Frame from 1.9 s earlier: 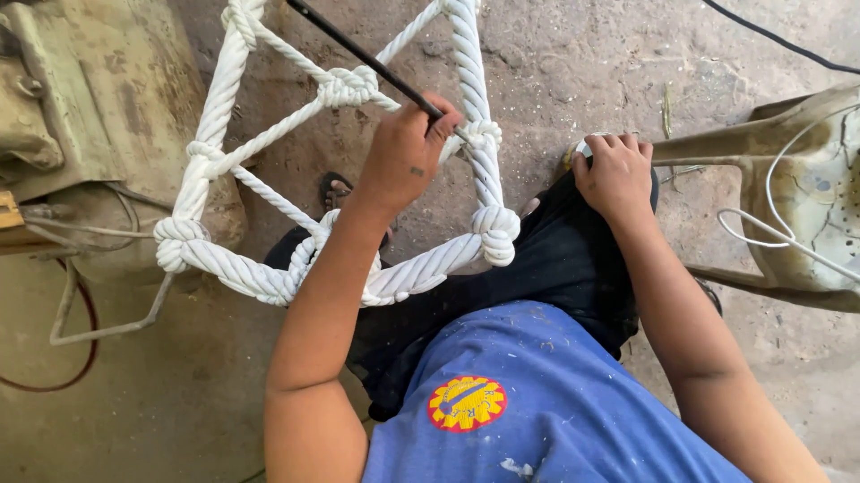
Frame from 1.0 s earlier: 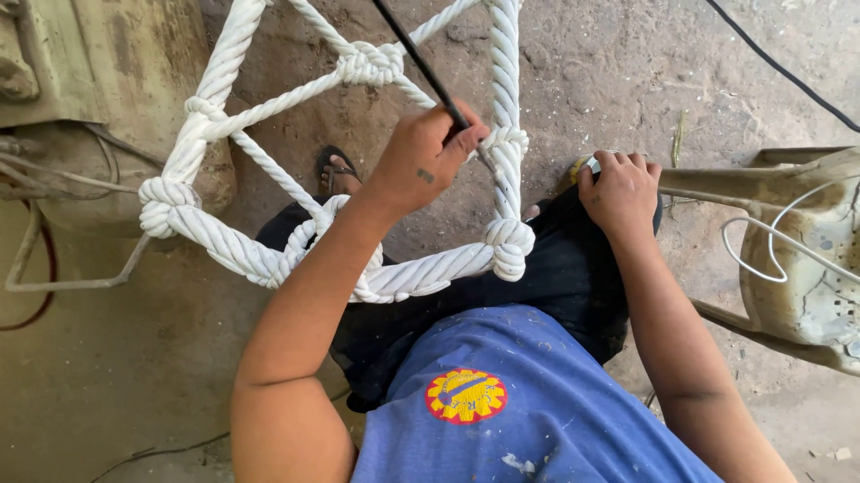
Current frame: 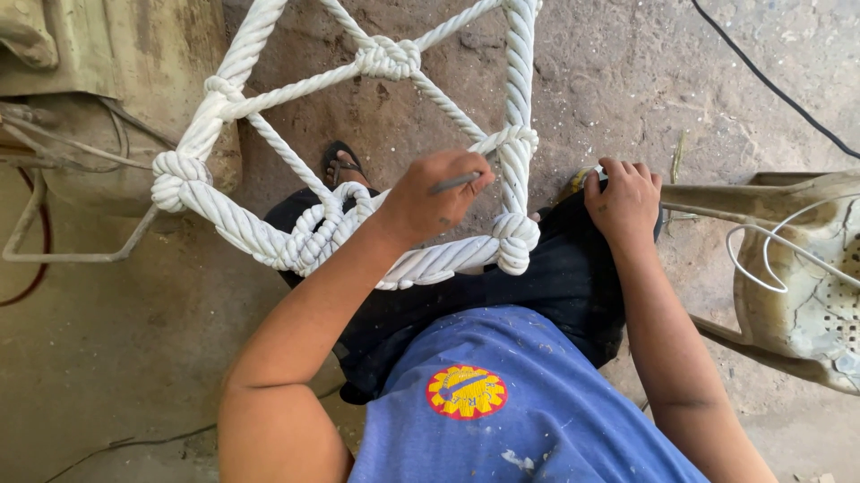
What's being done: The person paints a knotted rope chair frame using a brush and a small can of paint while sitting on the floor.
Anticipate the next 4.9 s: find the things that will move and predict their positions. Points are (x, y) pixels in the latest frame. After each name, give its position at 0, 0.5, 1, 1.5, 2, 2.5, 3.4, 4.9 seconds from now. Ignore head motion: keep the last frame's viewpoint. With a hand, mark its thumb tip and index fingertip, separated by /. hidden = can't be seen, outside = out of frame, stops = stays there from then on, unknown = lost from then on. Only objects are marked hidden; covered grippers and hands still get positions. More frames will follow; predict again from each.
thin black-handled paintbrush: (460, 180) (431, 167) (437, 153) (454, 155) (466, 140) (439, 83) (560, 30) (584, 34)
left hand: (483, 169)/(482, 181) (485, 162)/(483, 168) (493, 147)/(491, 155) (493, 146)/(489, 158) (506, 141)/(503, 150) (512, 102)/(505, 112) (567, 61)/(546, 67) (569, 90)/(556, 90)

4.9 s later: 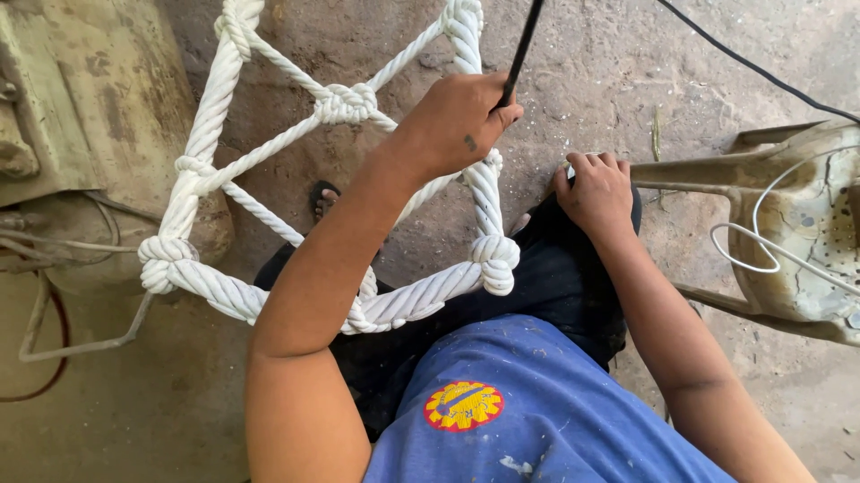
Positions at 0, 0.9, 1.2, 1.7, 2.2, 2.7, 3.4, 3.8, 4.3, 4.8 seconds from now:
thin black-handled paintbrush: (520, 56) (594, 79) (568, 55) (588, 64) (631, 79) (646, 79) (680, 85) (610, 73) (519, 62) (451, 78)
left hand: (517, 112)/(505, 113) (550, 133)/(538, 129) (550, 96)/(542, 96) (559, 104)/(556, 99) (562, 124)/(556, 121) (569, 134)/(573, 131) (573, 141)/(577, 136) (560, 124)/(552, 113) (514, 106)/(505, 108) (473, 108)/(459, 120)

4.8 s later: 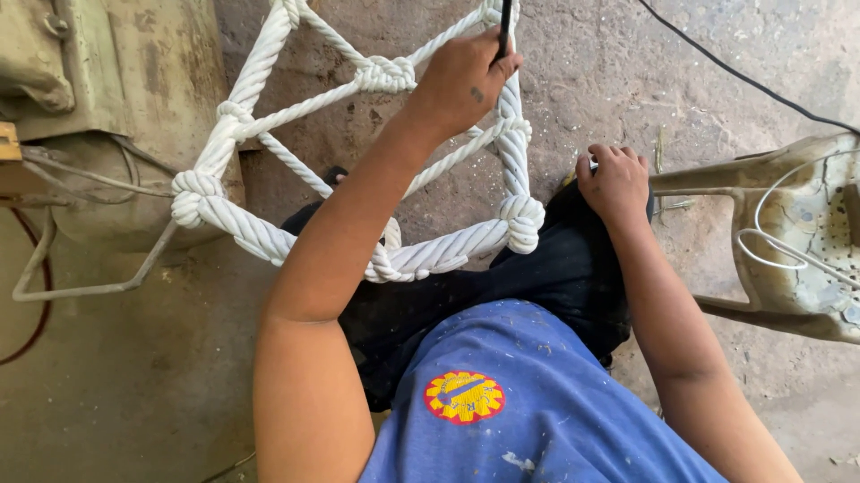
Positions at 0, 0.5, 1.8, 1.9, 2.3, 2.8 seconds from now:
thin black-handled paintbrush: (504, 34) (492, 94) (634, 163) (629, 167) (614, 127) (658, 96)
small open paint can: hidden (580, 183) (580, 183) (580, 183) (571, 156) (616, 91)
left hand: (521, 63)/(505, 77) (490, 133)/(479, 140) (474, 296)/(475, 293) (473, 292)/(472, 287) (474, 276)/(456, 280) (441, 275)/(449, 254)
right hand: (582, 157)/(590, 153) (585, 161)/(592, 159) (621, 155)/(623, 143) (620, 161)/(620, 150) (575, 185)/(594, 147) (635, 110)/(695, 68)

